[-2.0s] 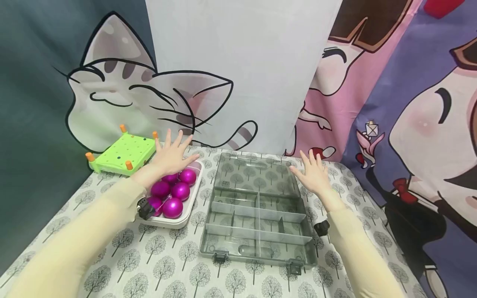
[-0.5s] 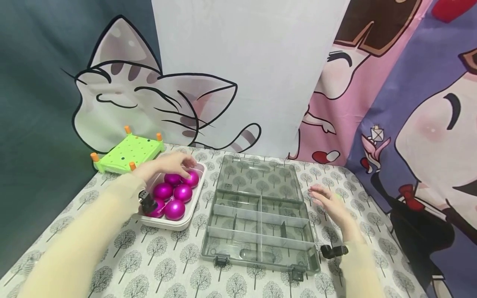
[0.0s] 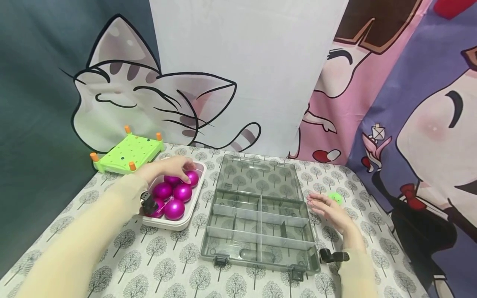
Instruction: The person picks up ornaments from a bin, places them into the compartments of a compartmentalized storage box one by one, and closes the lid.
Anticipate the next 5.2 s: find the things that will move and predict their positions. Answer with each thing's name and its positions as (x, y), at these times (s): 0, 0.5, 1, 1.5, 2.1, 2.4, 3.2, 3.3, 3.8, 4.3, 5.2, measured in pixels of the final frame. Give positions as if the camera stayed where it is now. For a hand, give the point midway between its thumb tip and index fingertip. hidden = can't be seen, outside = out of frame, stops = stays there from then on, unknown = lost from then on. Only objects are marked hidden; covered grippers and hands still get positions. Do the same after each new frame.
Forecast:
magenta ball ornament: (192, 178) (192, 178) (191, 180) (193, 177) (191, 165) (214, 162) (286, 189) (289, 192) (285, 203) (284, 205) (270, 207)
left hand: (191, 175) (192, 177) (191, 181) (193, 179) (192, 164) (215, 160) (290, 191) (292, 195) (288, 205) (288, 205) (222, 160)
right hand: (313, 201) (309, 206) (308, 209) stops

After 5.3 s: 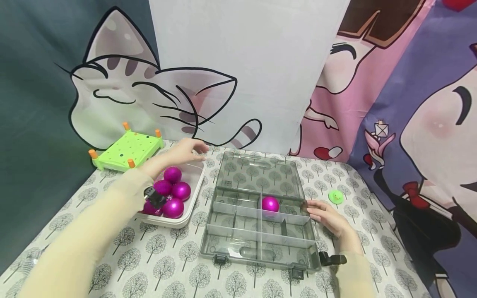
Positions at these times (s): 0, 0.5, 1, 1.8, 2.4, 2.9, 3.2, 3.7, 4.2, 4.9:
magenta ball ornament: (172, 175) (172, 175) (173, 174) (175, 171) (179, 162) (197, 154) (214, 157) (240, 174) (244, 188) (242, 194)
left hand: (206, 156) (180, 167) (177, 176) (177, 174) (180, 161) (198, 153) (216, 157) (242, 175) (247, 190) (244, 197)

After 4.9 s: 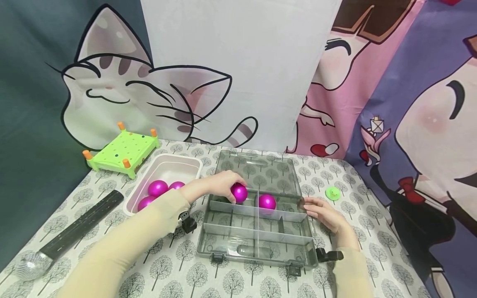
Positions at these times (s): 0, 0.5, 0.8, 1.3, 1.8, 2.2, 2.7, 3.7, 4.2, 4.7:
magenta ball ornament: (177, 186) (177, 186) (177, 186) (177, 186) (177, 186) (177, 186) (175, 190) (176, 190) (178, 182) (191, 174)
left hand: (240, 196) (241, 195) (241, 195) (227, 181) (191, 176) (181, 181) (181, 188) (181, 191) (182, 183) (194, 173)

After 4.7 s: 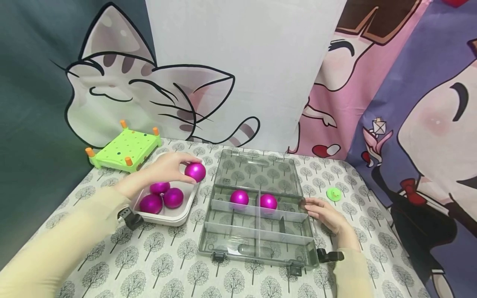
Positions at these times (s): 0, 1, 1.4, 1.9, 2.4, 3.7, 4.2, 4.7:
magenta ball ornament: (195, 172) (263, 174) (283, 188) (300, 210) (300, 220) (295, 226) stops
left hand: (197, 172) (267, 174) (288, 188) (306, 212) (306, 224) (296, 215) (257, 183) (213, 165)

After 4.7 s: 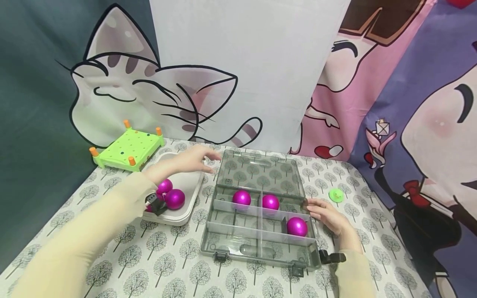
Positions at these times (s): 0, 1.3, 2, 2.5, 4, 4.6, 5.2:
magenta ball ornament: (164, 186) (164, 186) (165, 186) (166, 187) (198, 157) (238, 166) (268, 187)
left hand: (216, 166) (171, 184) (168, 190) (166, 190) (201, 157) (242, 167) (273, 190)

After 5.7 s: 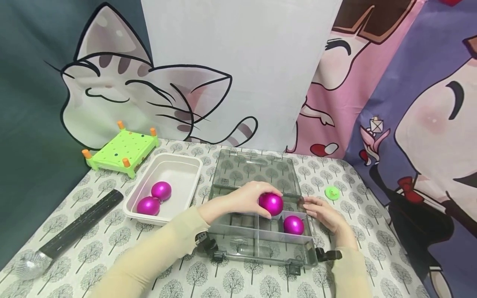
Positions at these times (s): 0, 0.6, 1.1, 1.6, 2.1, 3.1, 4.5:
magenta ball ornament: (271, 204) (272, 217) (272, 219) (269, 223) stops
left hand: (277, 208) (277, 221) (276, 224) (275, 220) (253, 188) (176, 176) (168, 186)

